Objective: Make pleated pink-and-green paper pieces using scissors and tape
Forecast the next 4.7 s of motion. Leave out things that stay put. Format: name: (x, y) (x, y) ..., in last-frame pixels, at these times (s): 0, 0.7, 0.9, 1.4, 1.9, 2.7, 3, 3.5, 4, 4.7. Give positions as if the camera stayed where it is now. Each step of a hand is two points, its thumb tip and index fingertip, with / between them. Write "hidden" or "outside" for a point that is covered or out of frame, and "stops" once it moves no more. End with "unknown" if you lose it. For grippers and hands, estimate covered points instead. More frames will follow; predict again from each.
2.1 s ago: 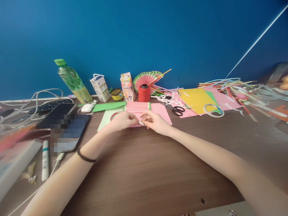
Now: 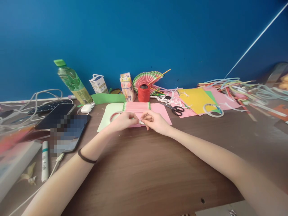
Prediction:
narrow green paper strip: (142, 122) (142, 122) (142, 122) (142, 123) (142, 122) (144, 123) (147, 125) (170, 138) (170, 136) (154, 128)
white double-sided tape roll: (116, 116) (116, 116) (116, 116) (116, 116) (116, 116) (116, 116) (116, 116) (116, 116) (116, 116) (121, 114)
left hand: (139, 121)/(137, 125) (139, 122)/(137, 125) (139, 122)/(137, 125) (139, 122)/(137, 125) (139, 122)/(138, 124) (140, 121)/(139, 123) (140, 120)/(138, 123) (139, 119)/(138, 122) (139, 122)/(137, 125) (132, 120)/(132, 124)
right hand: (142, 121)/(143, 119) (142, 120)/(143, 119) (142, 121)/(143, 120) (142, 121)/(143, 120) (142, 121)/(143, 120) (142, 120)/(143, 120) (142, 119)/(142, 118) (142, 120)/(142, 118) (142, 123)/(141, 121) (150, 130)/(152, 132)

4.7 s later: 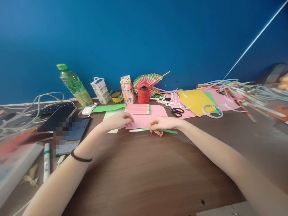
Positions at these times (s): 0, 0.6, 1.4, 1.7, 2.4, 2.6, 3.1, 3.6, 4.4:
narrow green paper strip: (154, 130) (142, 132) (145, 129) stops
white double-sided tape roll: (121, 116) (126, 113) (141, 112) (140, 112) (138, 112) (138, 111) (137, 109) (127, 118) (126, 118)
short piece of white tape: hidden hidden hidden hidden hidden hidden (141, 107) (149, 107) (144, 104)
left hand: (132, 122)/(132, 125) (126, 119)/(125, 119) (139, 119)/(141, 120) (137, 118)/(139, 117) (135, 115)/(136, 118) (134, 113)/(135, 115) (134, 110)/(133, 112) (133, 119)/(128, 123) (139, 131)/(141, 130)
right hand: (150, 131)/(152, 134) (145, 130)/(146, 132) (149, 111)/(144, 104) (149, 110)/(146, 107) (148, 111)/(151, 111) (147, 112)/(152, 113) (150, 108)/(156, 110) (151, 108)/(154, 105) (151, 127)/(142, 107)

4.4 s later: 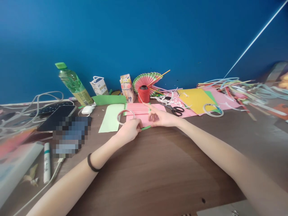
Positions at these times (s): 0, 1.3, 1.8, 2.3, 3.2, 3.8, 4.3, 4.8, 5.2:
narrow green paper strip: (146, 128) (147, 119) (143, 124) (142, 125) (142, 126) (142, 128) (142, 128) (143, 129) (143, 131)
short piece of white tape: (144, 103) (141, 100) (148, 111) (147, 115) (144, 118) (144, 118) (145, 119) (145, 120) (145, 121)
left hand: (139, 130)/(142, 130) (147, 123)/(148, 126) (144, 122)/(148, 116) (144, 127)/(148, 114) (144, 128)/(148, 115) (145, 125)/(148, 115) (146, 127)/(149, 115) (147, 127)/(151, 116) (148, 128)/(153, 118)
right hand: (152, 126)/(142, 106) (150, 116)/(145, 103) (151, 112)/(156, 105) (146, 120)/(149, 110) (144, 122)/(147, 113) (144, 122)/(147, 114) (146, 116)/(148, 114) stops

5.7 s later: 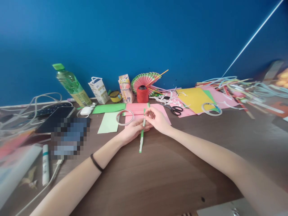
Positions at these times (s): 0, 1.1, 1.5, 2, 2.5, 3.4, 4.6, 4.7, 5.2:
narrow green paper strip: (143, 131) (145, 133) (146, 131) (145, 128) (148, 122) (144, 125) stops
white double-sided tape roll: (125, 118) (125, 118) (125, 118) (125, 118) (125, 118) (126, 117) (136, 109) (137, 110) (139, 111)
short piece of white tape: (144, 122) (145, 121) (145, 119) (146, 119) (148, 117) hidden hidden hidden hidden
left hand: (148, 128)/(153, 119) (149, 127)/(150, 115) (149, 127)/(149, 114) (149, 126)/(153, 119) (149, 125)/(153, 128) (125, 117)/(122, 122) (138, 114)/(138, 105) (141, 116)/(140, 105) (144, 117)/(142, 108)
right hand: (145, 117)/(146, 116) (145, 115)/(145, 117) (145, 113)/(149, 110) (145, 112)/(148, 116) (148, 109)/(153, 114) (148, 124)/(149, 126) (150, 112)/(148, 110) (151, 110)/(146, 105) (148, 113)/(138, 110)

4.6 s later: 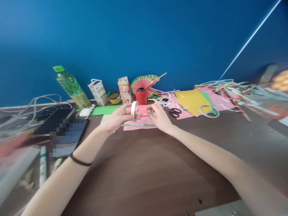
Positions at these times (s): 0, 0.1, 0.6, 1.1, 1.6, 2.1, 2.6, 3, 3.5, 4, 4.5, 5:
white double-sided tape roll: (134, 111) (136, 112) (137, 113) (136, 113) (136, 114) (139, 116) (138, 117) (139, 116) (138, 118) (138, 117) (140, 117) (137, 114)
left hand: (137, 116)/(136, 107) (139, 118)/(139, 107) (142, 119)/(141, 110) (142, 119)/(140, 109) (143, 121)/(140, 112) (141, 116)/(139, 115) (141, 120)/(138, 114) (142, 118)/(141, 116) (143, 118)/(138, 117) (141, 115)/(138, 115) (143, 116)/(138, 114) (142, 116)/(138, 117)
right hand: (149, 114)/(147, 112) (149, 112)/(144, 107) (147, 115)/(137, 112) (147, 116)/(140, 115) (148, 116)/(142, 114) (143, 117)/(144, 110) (143, 117)/(142, 116) (143, 116)/(142, 116) (144, 116)/(142, 117) (144, 114)/(143, 113) (143, 115)/(144, 117) (143, 116)/(144, 118)

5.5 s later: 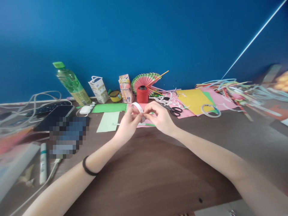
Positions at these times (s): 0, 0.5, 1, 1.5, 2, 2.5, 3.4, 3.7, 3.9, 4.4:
right hand: (144, 114)/(146, 116) (144, 114)/(145, 116) (144, 116)/(145, 121) (145, 116)/(144, 119) (146, 115)/(145, 119) (145, 114)/(144, 113) (145, 115)/(145, 117) (146, 115)/(145, 119) (146, 115)/(145, 119) (147, 113)/(145, 110)

